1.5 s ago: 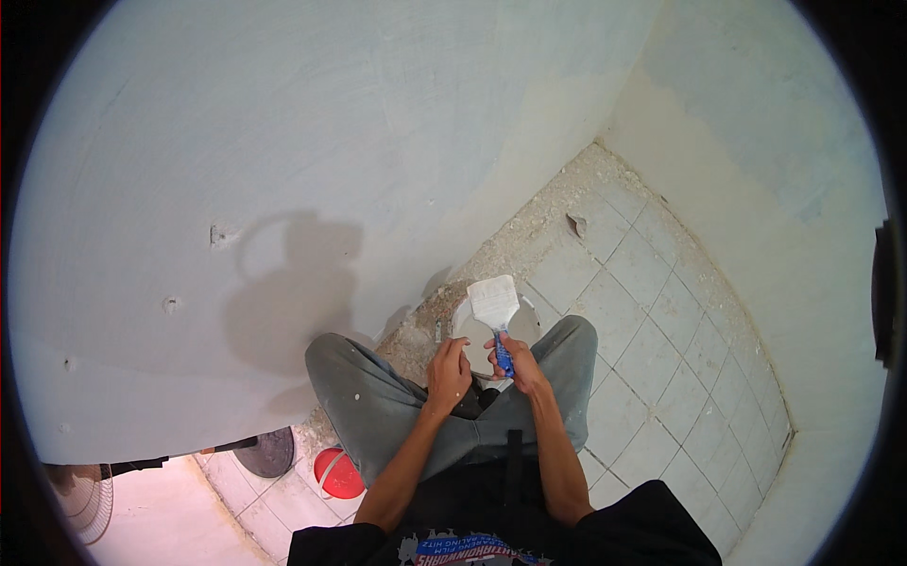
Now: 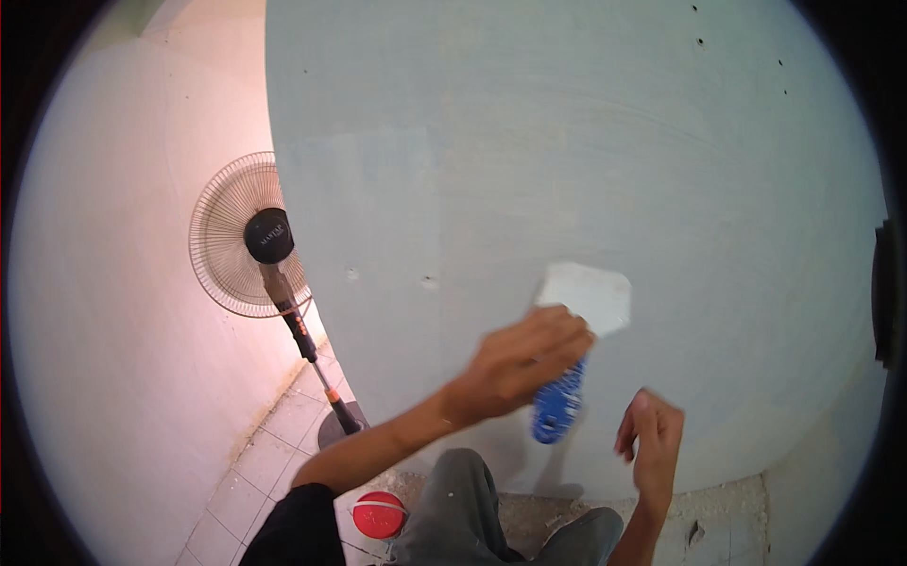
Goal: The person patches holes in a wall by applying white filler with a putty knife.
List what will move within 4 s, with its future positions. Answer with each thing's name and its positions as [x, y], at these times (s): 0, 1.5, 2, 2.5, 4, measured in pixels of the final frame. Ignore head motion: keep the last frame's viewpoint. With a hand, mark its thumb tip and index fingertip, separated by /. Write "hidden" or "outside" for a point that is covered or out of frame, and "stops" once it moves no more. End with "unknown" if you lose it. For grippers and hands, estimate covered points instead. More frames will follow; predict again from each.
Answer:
wide paintbrush with blue handle: [574, 341] [455, 247] [457, 366] [463, 426] [464, 469]
left hand: [573, 367]/[591, 338] [460, 259]/[465, 241] [457, 383]/[463, 371] [464, 440]/[468, 431] [464, 486]/[472, 474]
right hand: [649, 389]/[634, 431] [631, 244]/[628, 211] [634, 240]/[629, 210] stops

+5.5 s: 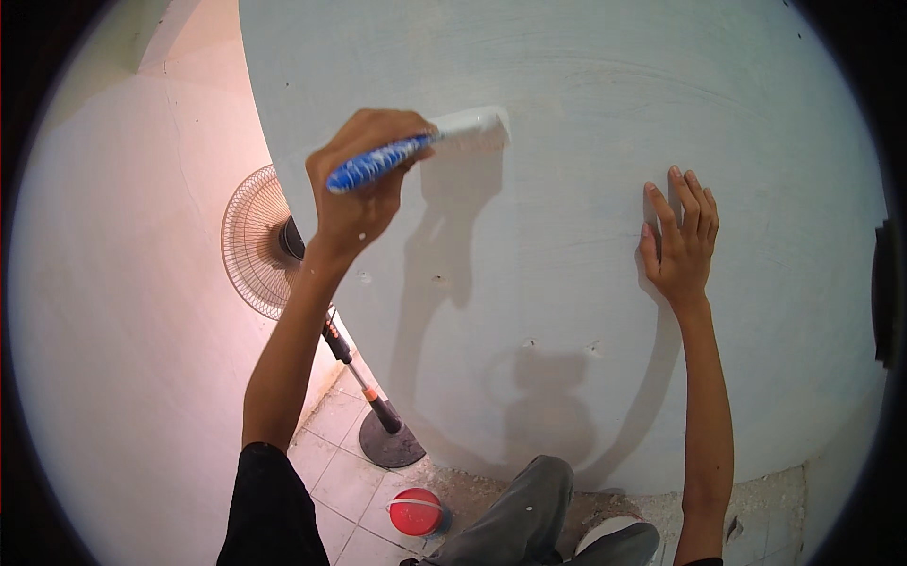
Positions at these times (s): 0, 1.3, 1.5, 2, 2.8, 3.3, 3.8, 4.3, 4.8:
wide paintbrush with blue handle: [429, 139] [399, 226] [368, 177] [368, 186] [399, 272] [452, 175] [474, 331] [480, 283] [486, 422]
left hand: [426, 148]/[430, 133] [397, 231]/[400, 214] [376, 186]/[376, 169] [381, 197]/[379, 177] [414, 289]/[409, 260] [468, 192]/[468, 171] [478, 344]/[485, 328] [489, 295]/[486, 278] [487, 436]/[492, 423]

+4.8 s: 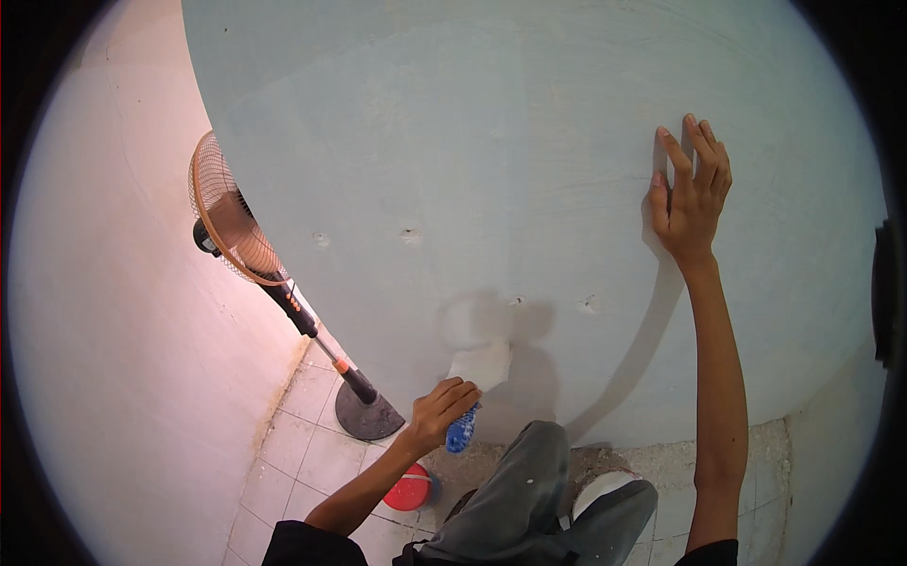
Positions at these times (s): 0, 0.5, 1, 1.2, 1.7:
wide paintbrush with blue handle: [472, 392] [432, 272] [464, 351] [471, 399] [432, 356]
left hand: [474, 407]/[478, 392] [444, 279]/[447, 262] [469, 368]/[469, 356] [474, 412]/[475, 401] [433, 367]/[440, 353]

